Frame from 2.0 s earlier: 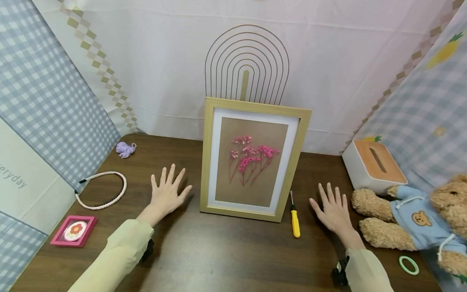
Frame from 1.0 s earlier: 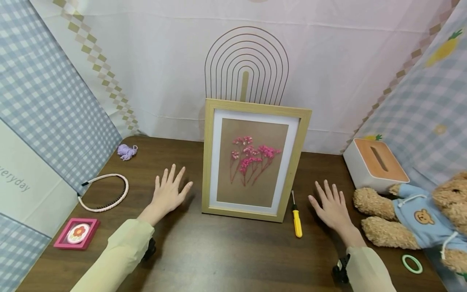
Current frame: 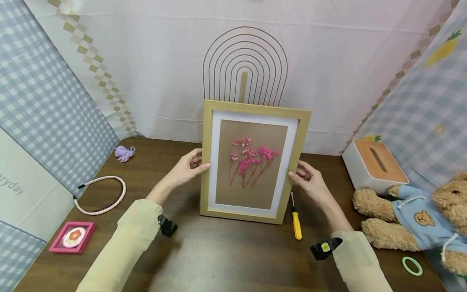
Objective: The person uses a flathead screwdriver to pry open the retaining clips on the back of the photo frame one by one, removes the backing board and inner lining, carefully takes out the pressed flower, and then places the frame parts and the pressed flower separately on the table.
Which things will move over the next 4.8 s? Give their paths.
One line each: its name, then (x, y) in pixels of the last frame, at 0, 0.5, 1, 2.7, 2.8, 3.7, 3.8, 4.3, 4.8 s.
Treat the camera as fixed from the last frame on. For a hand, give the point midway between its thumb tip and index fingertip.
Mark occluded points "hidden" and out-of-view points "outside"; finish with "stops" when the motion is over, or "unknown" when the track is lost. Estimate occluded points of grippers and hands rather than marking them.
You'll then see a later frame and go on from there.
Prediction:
wooden photo frame: (250, 163) (250, 163) (252, 163) (250, 191) (247, 196) (245, 209) (244, 207) stops
left hand: (212, 160) (211, 161) (211, 162) (206, 186) (206, 189) (207, 196) (207, 195) (206, 193) (207, 197)
right hand: (291, 168) (290, 166) (294, 166) (290, 187) (287, 191) (285, 198) (284, 197) (280, 200) (278, 201)

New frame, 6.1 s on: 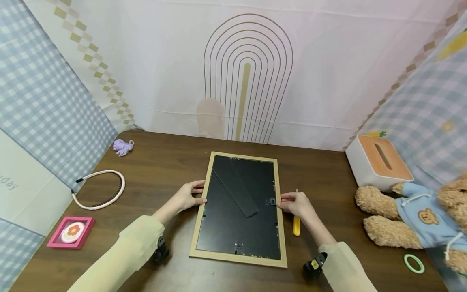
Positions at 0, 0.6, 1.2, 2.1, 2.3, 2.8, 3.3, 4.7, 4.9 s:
yellow-handled flathead screwdriver: (297, 221) (297, 214) (302, 199) (248, 205) (239, 207) (227, 211) (224, 208) stops
left hand: (208, 191) (208, 190) (207, 191) (207, 194) (206, 202) stops
right hand: (281, 200) (299, 212) (303, 199) (251, 206) (243, 209) (232, 212) (228, 210) stops

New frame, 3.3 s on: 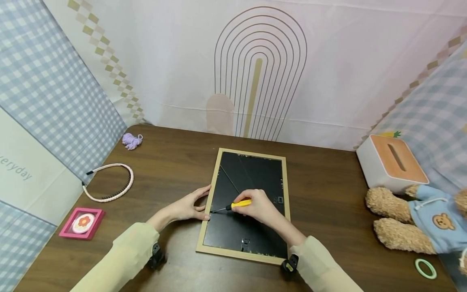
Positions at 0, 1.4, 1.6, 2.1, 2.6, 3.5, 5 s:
yellow-handled flathead screwdriver: (233, 205) (232, 205) (232, 205) (229, 204) (232, 205) (226, 203) (215, 200)
right hand: (236, 207) (233, 207) (233, 206) (231, 205) (234, 206) (226, 204) (216, 200)

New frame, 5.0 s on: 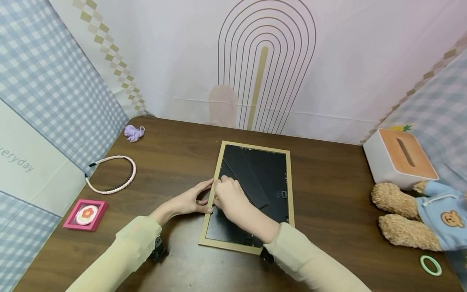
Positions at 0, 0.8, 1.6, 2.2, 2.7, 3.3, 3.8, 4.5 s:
yellow-handled flathead screwdriver: (217, 195) (221, 197) (221, 202) (209, 200) (213, 195) (228, 199) (212, 191) (203, 197)
left hand: (215, 194) (215, 194) (215, 194) (215, 194) (215, 194) (215, 194) (217, 197) (213, 204)
right hand: (219, 195) (221, 198) (221, 204) (212, 207) (216, 199) (228, 201) (216, 195) (206, 200)

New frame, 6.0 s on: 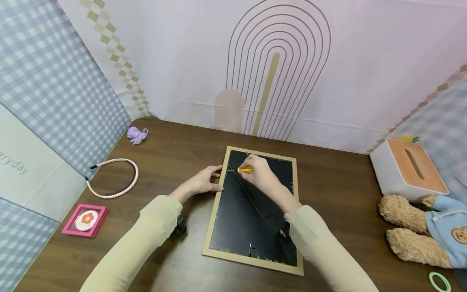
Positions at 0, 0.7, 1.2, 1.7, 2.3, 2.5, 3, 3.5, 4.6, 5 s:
yellow-handled flathead screwdriver: (242, 170) (245, 165) (249, 166) (247, 165) (245, 164) (244, 162) (239, 161) (237, 159) (233, 158) (227, 158)
right hand: (242, 171) (246, 166) (251, 167) (249, 166) (247, 165) (244, 163) (240, 161) (236, 160) (231, 161) (229, 160)

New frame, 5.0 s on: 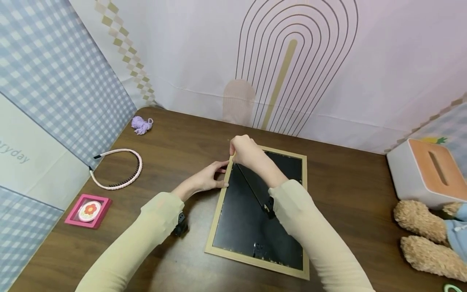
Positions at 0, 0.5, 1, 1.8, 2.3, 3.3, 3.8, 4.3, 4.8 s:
yellow-handled flathead screwdriver: (234, 154) (237, 152) (238, 154) (232, 156) (247, 161) (256, 165) (253, 161) (239, 156) (235, 155)
right hand: (236, 157) (238, 156) (239, 156) (233, 157) (248, 162) (257, 166) (253, 163) (241, 158) (239, 157)

